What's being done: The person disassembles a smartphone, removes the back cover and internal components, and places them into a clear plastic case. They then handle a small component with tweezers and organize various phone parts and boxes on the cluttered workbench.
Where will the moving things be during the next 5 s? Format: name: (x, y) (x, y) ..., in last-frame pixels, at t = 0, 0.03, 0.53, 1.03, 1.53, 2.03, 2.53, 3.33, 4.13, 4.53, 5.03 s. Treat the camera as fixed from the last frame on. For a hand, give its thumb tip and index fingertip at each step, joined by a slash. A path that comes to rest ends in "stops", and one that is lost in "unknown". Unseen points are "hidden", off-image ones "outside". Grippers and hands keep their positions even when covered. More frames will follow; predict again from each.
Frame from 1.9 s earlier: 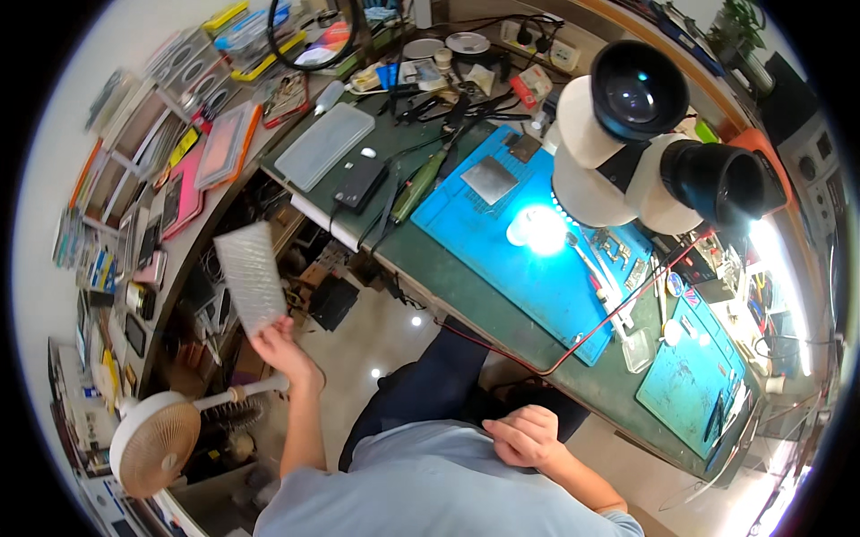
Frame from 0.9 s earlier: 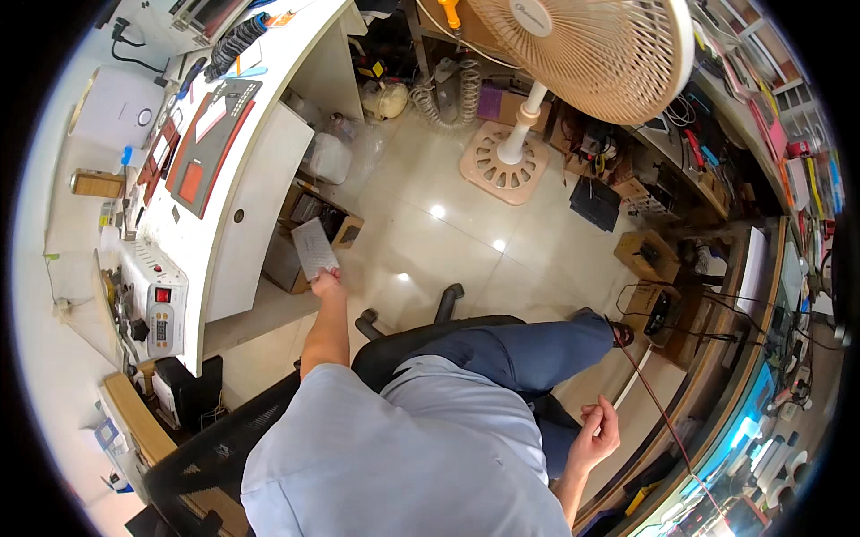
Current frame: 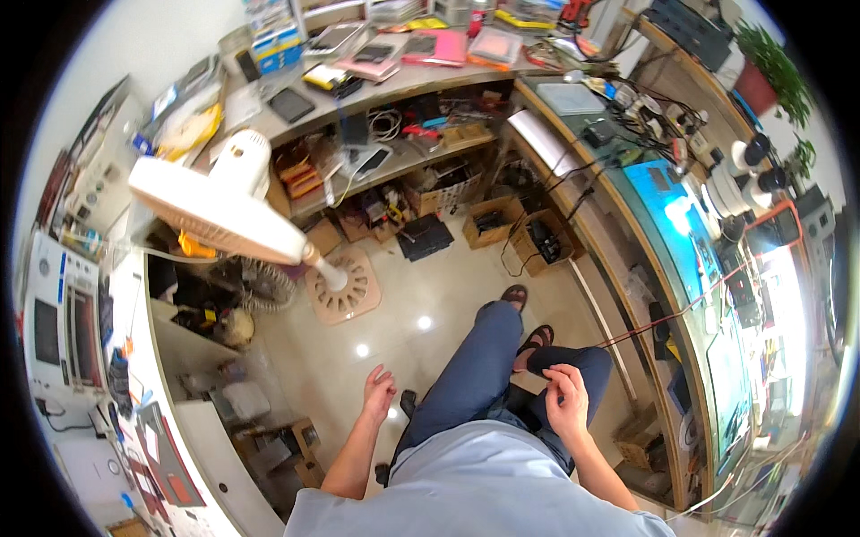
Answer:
phone screen with dark gray and silver backplate: (419, 46) (419, 46) (419, 46) (419, 46) (419, 46) (420, 58) (430, 56) (421, 0) (408, 9) (414, 14) (414, 19)
left hand: (393, 378)/(384, 366) (400, 371)/(391, 356) (529, 311)/(548, 321) (484, 361)/(477, 353) (410, 256)/(405, 255) (365, 207)/(358, 209) (380, 154)/(376, 157) (417, 16)/(418, 22) (411, 17)/(410, 24) (407, 21)/(412, 26) (415, 26)/(415, 28)
right hand: (552, 388)/(549, 375) (555, 386)/(553, 372) (534, 328)/(535, 305) (529, 336)/(529, 332) (473, 101)/(477, 110) (425, 68)/(443, 75) (445, 62)/(451, 64) (452, 12)/(445, 18) (445, 22)/(438, 27) (449, 26)/(442, 28) (452, 29)/(443, 31)

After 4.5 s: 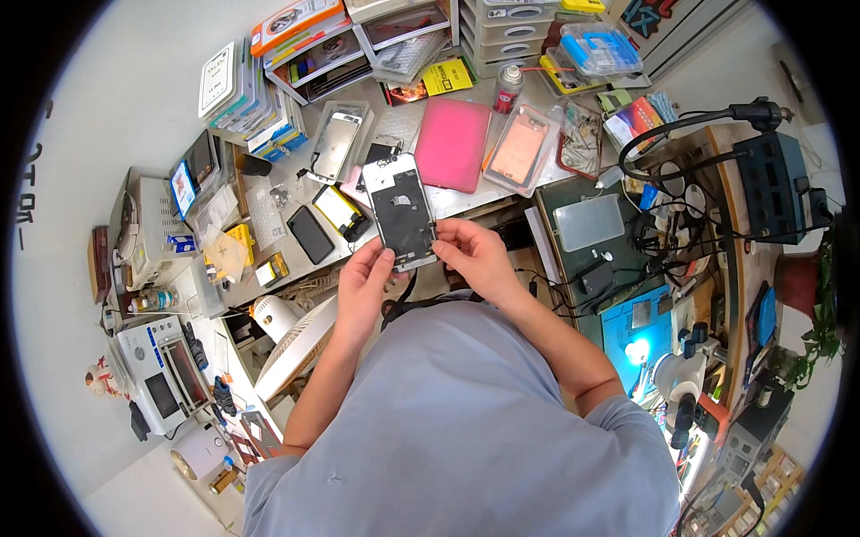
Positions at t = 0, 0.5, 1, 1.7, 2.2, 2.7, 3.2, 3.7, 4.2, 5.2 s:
phone screen with dark gray and silver backplate: (400, 212) (403, 210) (432, 229) (448, 128) stops
black phone screen with flex cables: (382, 149) (382, 149) (382, 149) (382, 149) (377, 172) (369, 259) (371, 266) (384, 176) (375, 171) (375, 171)
white phone screen with silver back: (336, 144) (336, 144) (336, 144) (336, 144) (336, 144) (336, 144) (336, 144) (336, 144) (336, 144) (375, 159)
left hand: (390, 254)/(398, 237) (399, 257)/(402, 236) (405, 278)/(412, 268) (367, 298)/(385, 298) (360, 300)/(373, 293) (358, 283)/(362, 257) (350, 289)/(359, 263) (349, 311)/(359, 302) (343, 320)/(352, 309) (351, 310)/(359, 299)
right hand: (436, 247)/(432, 229) (440, 245)/(435, 227) (453, 249)/(453, 241) (397, 187)/(403, 191) (394, 186)/(398, 185) (414, 236)/(402, 228) (419, 236)/(409, 229) (405, 191)/(409, 192) (383, 163)/(397, 167) (364, 152)/(332, 177)

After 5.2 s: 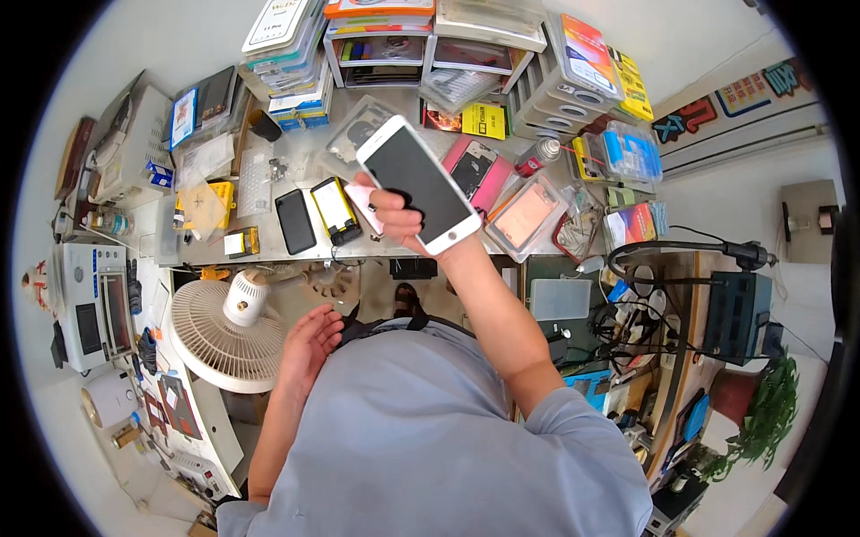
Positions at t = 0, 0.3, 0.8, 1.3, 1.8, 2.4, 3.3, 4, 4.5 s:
white phone screen with silver back: (418, 185) (355, 252) (332, 267) (343, 268) (347, 266) (348, 267) (346, 292) (323, 295) (320, 304)
left hand: (319, 315)/(329, 307) (327, 303)/(338, 281) (313, 294)/(318, 272) (329, 296)/(334, 272) (326, 298)/(333, 271) (344, 311)/(333, 293) (336, 331)/(327, 314) (327, 338)/(327, 334) (319, 343)/(322, 341)
right hand: (404, 170)/(363, 182) (368, 210)/(358, 208) (363, 309)/(356, 234) (358, 299)/(369, 230) (365, 305)/(377, 222) (364, 312)/(371, 236) (343, 315)/(355, 277) (331, 323)/(334, 287) (331, 341)/(326, 299)

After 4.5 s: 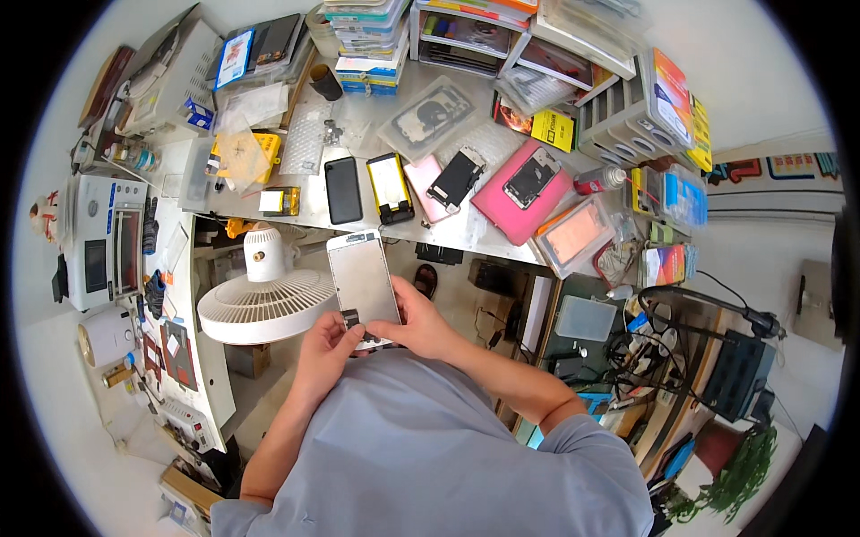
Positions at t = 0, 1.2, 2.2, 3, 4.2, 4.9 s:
white phone screen with silver back: (364, 287) (463, 217) (527, 180) stops
clear hinged plastic case: (426, 117) (426, 117) (409, 113) (376, 196) (376, 191) (385, 185)
black phone housing with exposed internals: (429, 115) (429, 115) (410, 110) (376, 193) (377, 188) (384, 187)
left hand: (356, 326)/(359, 325) (369, 292)/(353, 261) (398, 168)/(367, 110) (369, 227)/(371, 228) (340, 216)/(346, 221) (354, 218)/(347, 209)
right hand: (371, 328)/(371, 282) (461, 251)/(465, 237) (449, 200)/(455, 179) (408, 184)/(402, 172) (417, 213)/(397, 170) (424, 145)/(424, 121)

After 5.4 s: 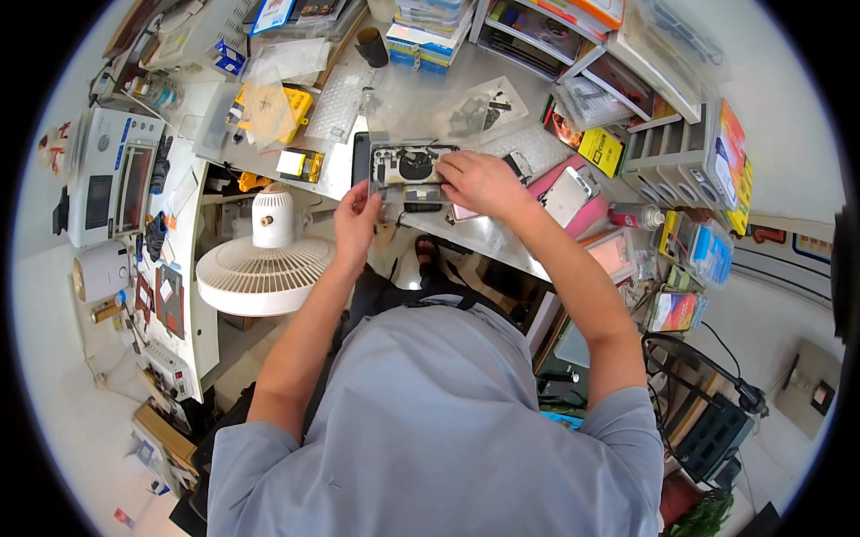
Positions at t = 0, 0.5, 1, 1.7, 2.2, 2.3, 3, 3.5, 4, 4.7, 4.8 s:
black phone housing with exposed internals: (415, 165) (425, 146) (435, 153) (443, 145) (442, 147) (442, 147) (437, 150) (428, 161) stops
left hand: (378, 196)/(372, 183) (375, 194)/(370, 182) (386, 183)/(378, 157) (410, 188)/(407, 160) (386, 181)/(381, 157) (384, 182)/(379, 158) (380, 192)/(359, 172) (379, 192)/(362, 173) stops
right hand: (449, 187)/(443, 168) (467, 161)/(464, 147) (478, 171)/(474, 158) (483, 170)/(481, 156) (480, 171)/(478, 157) (480, 170)/(479, 157) (476, 171)/(473, 158) (473, 182)/(464, 168) (468, 193)/(455, 176) (465, 180)/(461, 168) (466, 175)/(462, 163)

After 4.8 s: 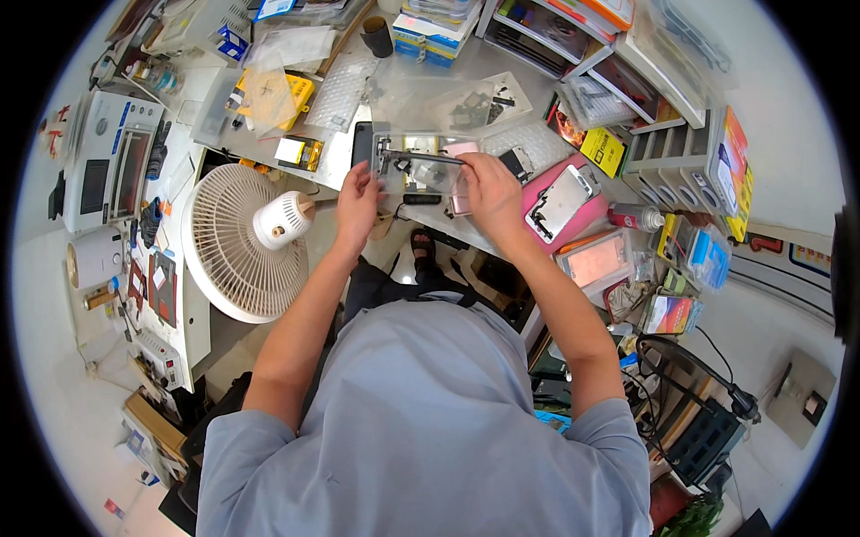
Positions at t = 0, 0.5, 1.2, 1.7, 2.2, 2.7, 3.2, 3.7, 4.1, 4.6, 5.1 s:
black phone housing with exposed internals: (426, 157) (426, 156) (429, 147) (427, 152) (435, 179) (443, 181) (424, 164) (428, 165) (420, 160) (427, 161) (429, 161)
small black flex cable component: hidden hidden hidden hidden hidden hidden hidden hidden hidden (426, 141) (447, 135)
left hand: (376, 178)/(368, 164) (376, 178)/(369, 163) (377, 177)/(370, 162) (377, 176)/(369, 162) (379, 179)/(372, 166) (380, 185)/(383, 175) stops
right hand: (468, 169)/(465, 156) (468, 146)/(463, 143) (470, 146)/(466, 140) (473, 173)/(469, 162) (476, 197)/(473, 189) (480, 205)/(479, 198) (458, 189)/(455, 180) (453, 188)/(450, 174) (429, 164)/(433, 149) (441, 150)/(442, 139) (460, 139)/(456, 134)

